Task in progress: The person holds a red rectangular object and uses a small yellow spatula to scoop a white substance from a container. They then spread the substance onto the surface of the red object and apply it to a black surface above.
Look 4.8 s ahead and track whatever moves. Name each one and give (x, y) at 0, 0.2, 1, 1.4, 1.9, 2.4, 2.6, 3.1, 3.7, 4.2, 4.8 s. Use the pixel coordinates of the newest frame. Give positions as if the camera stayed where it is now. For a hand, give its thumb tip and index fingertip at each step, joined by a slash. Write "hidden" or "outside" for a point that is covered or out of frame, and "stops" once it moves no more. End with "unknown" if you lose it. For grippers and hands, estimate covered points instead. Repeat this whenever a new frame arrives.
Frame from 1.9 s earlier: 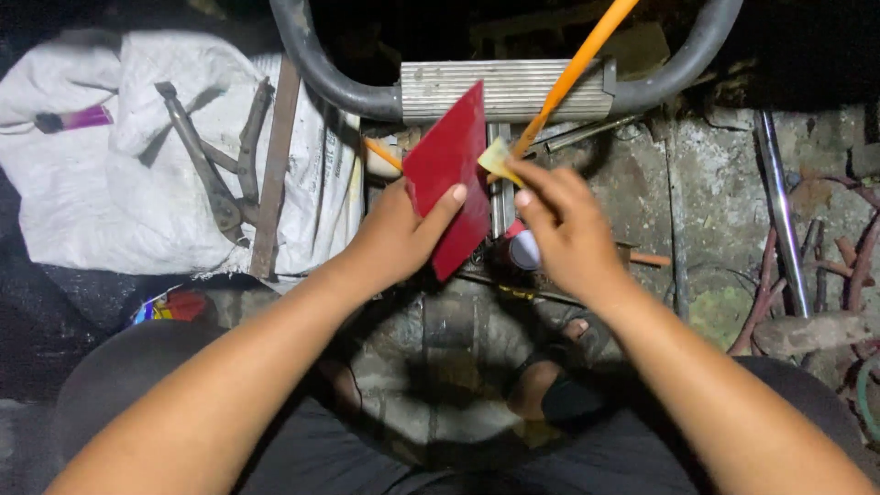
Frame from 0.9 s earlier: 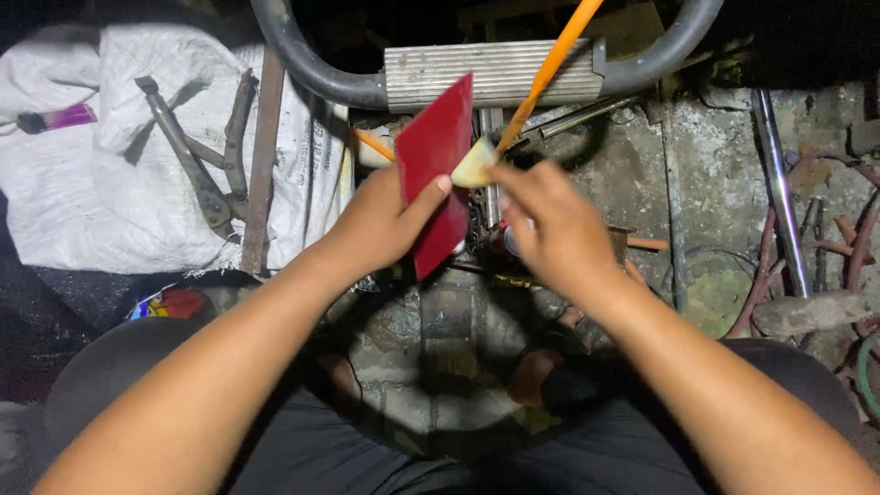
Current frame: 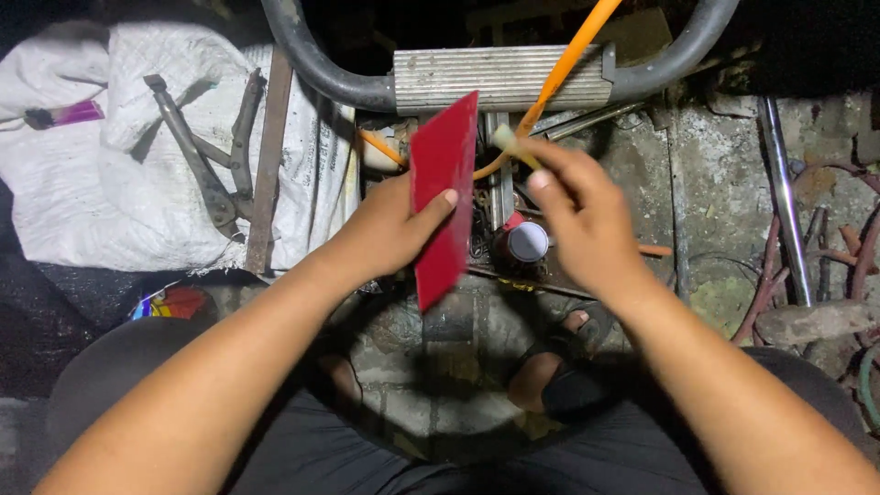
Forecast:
red rectangular plastic spreader: (444, 193) (417, 156) (478, 239) (479, 223) (452, 186) (398, 135) (379, 126) (374, 133) (379, 138) (390, 147) (395, 149)
small yellow spatula: (512, 144) (472, 188) (581, 130) (586, 172) (581, 188) (511, 187) (503, 186) (496, 191) stops
left hand: (450, 192)/(458, 185) (436, 168)/(441, 169) (436, 233)/(477, 210) (464, 221)/(519, 231) (466, 187)/(477, 173) (417, 139)/(422, 135) (399, 138)/(409, 136) (396, 148)/(414, 143) (404, 150)/(428, 155) (413, 158)/(430, 162) (412, 155)/(431, 164)
right hand: (531, 178)/(518, 142) (502, 226)/(480, 197) (583, 171)/(565, 174) (523, 225)/(571, 229) (505, 222)/(561, 236) (531, 206)/(520, 154) (528, 216)/(497, 187) (524, 218)/(491, 196) (514, 221)/(485, 199) stops

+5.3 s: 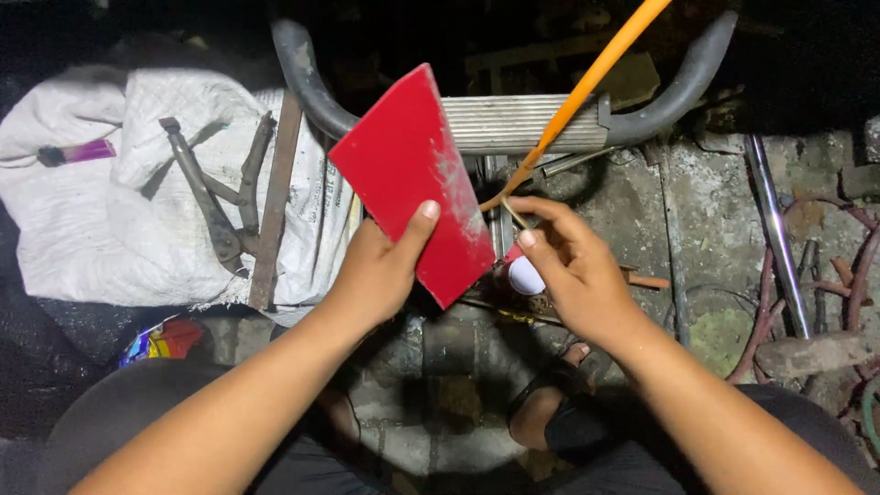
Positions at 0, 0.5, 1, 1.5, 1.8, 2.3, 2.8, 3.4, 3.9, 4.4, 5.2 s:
red rectangular plastic spreader: (417, 183) (507, 247) (489, 219) (429, 204) (415, 177) (505, 248) (455, 233) (497, 250) (458, 226) (420, 187) (459, 239)
small yellow spatula: (517, 216) (528, 289) (540, 214) (493, 221) (500, 240) (529, 262) (501, 219) (516, 210) (531, 202) (491, 235) (525, 201)
left hand: (438, 211)/(441, 220) (469, 271)/(507, 219) (455, 266)/(486, 201) (447, 230)/(454, 248) (446, 220)/(443, 223) (447, 279)/(498, 216) (469, 245)/(468, 258) (479, 273)/(503, 214) (460, 246)/(460, 243) (450, 218)/(437, 222) (463, 255)/(462, 239)
right hand: (524, 235)/(510, 198) (512, 264)/(494, 252) (551, 221)/(534, 201) (519, 253)/(490, 227) (529, 270)/(500, 246) (528, 245)/(502, 237) (516, 261)/(502, 225) (509, 252)/(493, 263) (549, 238)/(537, 199) (523, 261)/(504, 239) (538, 234)/(530, 196)

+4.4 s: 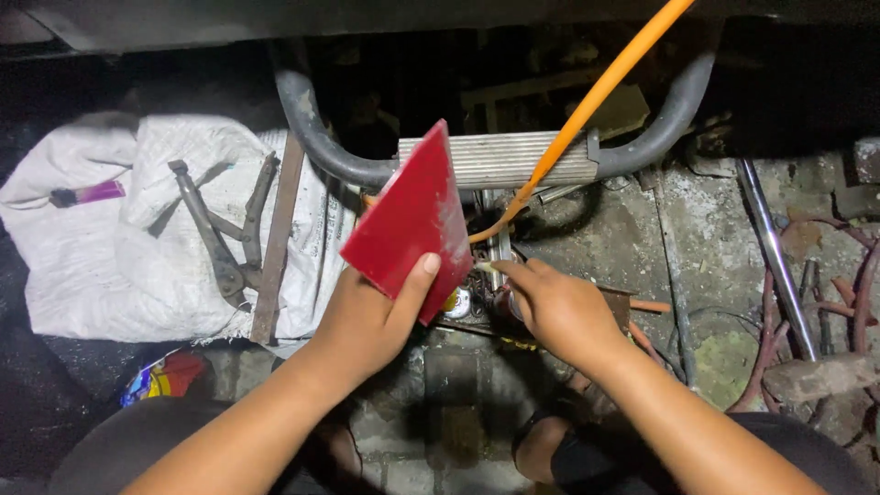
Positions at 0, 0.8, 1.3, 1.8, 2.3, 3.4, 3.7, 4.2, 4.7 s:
red rectangular plastic spreader: (415, 226) (455, 272) (408, 213) (473, 258) (444, 259) (457, 271) (426, 235) (454, 289) (469, 268)
small yellow spatula: (487, 267) (518, 236) (482, 285) (513, 251) (486, 259) (518, 234) (487, 263) (509, 266) (516, 260)
left hand: (444, 256)/(433, 257) (459, 289)/(459, 272) (435, 250)/(433, 233) (430, 297)/(468, 235) (456, 274)/(459, 283) (462, 284)/(462, 269) (448, 262)/(455, 261) (470, 301)/(483, 249) (440, 308)/(466, 252)
right hand: (519, 292)/(500, 270) (531, 268)/(522, 231) (511, 305)/(489, 291) (533, 270)/(514, 247) (501, 299)/(484, 265) (540, 267)/(523, 230) (508, 298)/(488, 269) (534, 278)/(520, 263) (544, 279)/(519, 248)

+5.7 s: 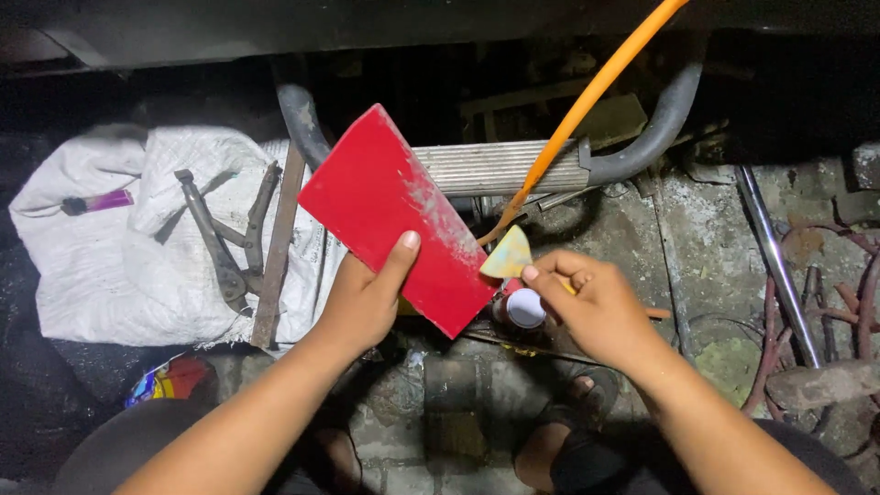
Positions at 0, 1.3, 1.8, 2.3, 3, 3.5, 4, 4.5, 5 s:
red rectangular plastic spreader: (400, 220) (462, 297) (396, 232) (400, 241) (405, 252) (407, 255) (456, 298) (404, 243) (404, 243)
small yellow spatula: (514, 260) (515, 249) (489, 263) (488, 271) (482, 277) (483, 276) (479, 272) (497, 259) (497, 260)
left hand: (415, 237)/(426, 229) (467, 302)/(482, 305) (403, 234)/(414, 218) (406, 249)/(422, 240) (418, 266)/(436, 262) (416, 261)/(433, 261) (459, 297)/(483, 290) (410, 244)/(426, 232) (417, 254)/(437, 240)
right hand: (533, 273)/(521, 281) (529, 265)/(521, 279) (510, 290)/(490, 257) (505, 301)/(490, 265) (504, 307)/(485, 272) (504, 308)/(488, 272) (501, 300)/(483, 271) (522, 283)/(502, 259) (518, 285)/(498, 259)

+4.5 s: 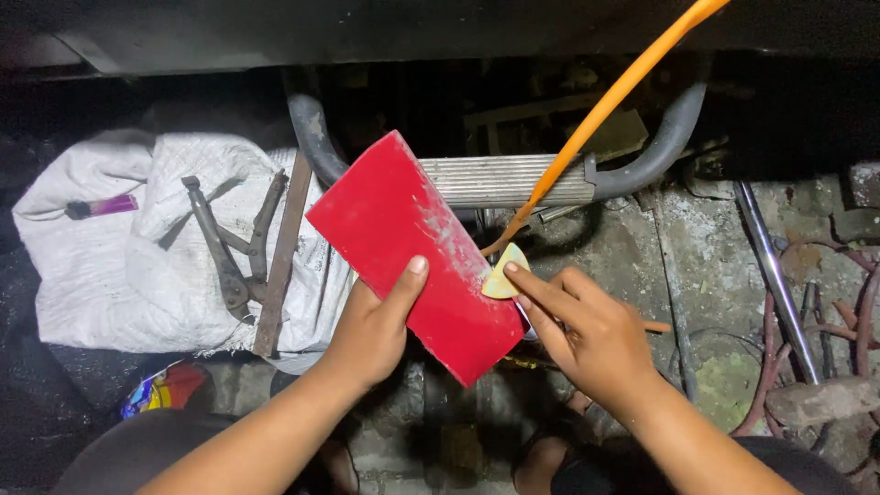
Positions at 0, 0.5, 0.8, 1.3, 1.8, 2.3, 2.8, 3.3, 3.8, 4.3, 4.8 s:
red rectangular plastic spreader: (415, 257) (416, 258) (417, 259) (419, 263) (421, 265) (422, 267) (422, 269) (424, 272) (459, 305) (354, 213) (370, 182)
small yellow spatula: (507, 275) (507, 276) (506, 277) (505, 279) (505, 281) (504, 281) (503, 284) (503, 284) (539, 253) (519, 249) (542, 57)
left hand: (422, 259)/(437, 247) (430, 270)/(448, 255) (430, 278)/(446, 259) (435, 280)/(453, 263) (436, 282)/(451, 265) (437, 285)/(451, 282) (434, 284)/(449, 284) (434, 284)/(448, 287) (465, 310)/(482, 315) (339, 214)/(341, 191) (357, 182)/(380, 168)
right hand: (532, 300)/(512, 275) (527, 301)/(508, 275) (525, 303)/(509, 277) (525, 303)/(507, 277) (526, 305)/(507, 279) (523, 313)/(509, 274) (522, 315)/(507, 277) (522, 314)/(507, 277) (556, 287)/(550, 244) (538, 288)/(526, 241) (573, 98)/(558, 40)

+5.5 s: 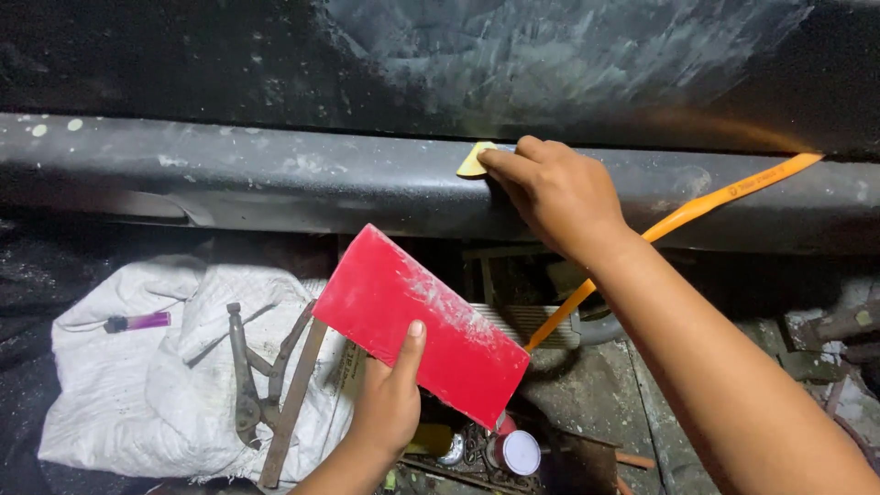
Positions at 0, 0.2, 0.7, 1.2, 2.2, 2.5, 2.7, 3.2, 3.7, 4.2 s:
red rectangular plastic spreader: (421, 327) (422, 329) (421, 331) (423, 328) (438, 354) (491, 444) (482, 427) (419, 351) (493, 424) (471, 420)
small yellow spatula: (480, 161) (509, 135) (606, 81) (610, 60) (528, 407) (530, 399) (552, 377) (533, 391) (511, 414) (529, 388)
left hand: (417, 324)/(428, 314) (416, 326)/(422, 309) (422, 331)/(430, 320) (426, 331)/(445, 344) (449, 367)/(458, 348) (502, 449)/(511, 453) (491, 431)/(499, 437) (428, 368)/(432, 348) (497, 439)/(515, 392) (476, 414)/(484, 430)
right hand: (493, 174)/(488, 159) (531, 156)/(522, 138) (608, 95)/(646, 142) (610, 122)/(613, 52) (540, 418)/(535, 429) (541, 411)/(535, 424) (569, 407)/(558, 366) (553, 415)/(539, 388) (527, 424)/(504, 426) (549, 418)/(537, 378)

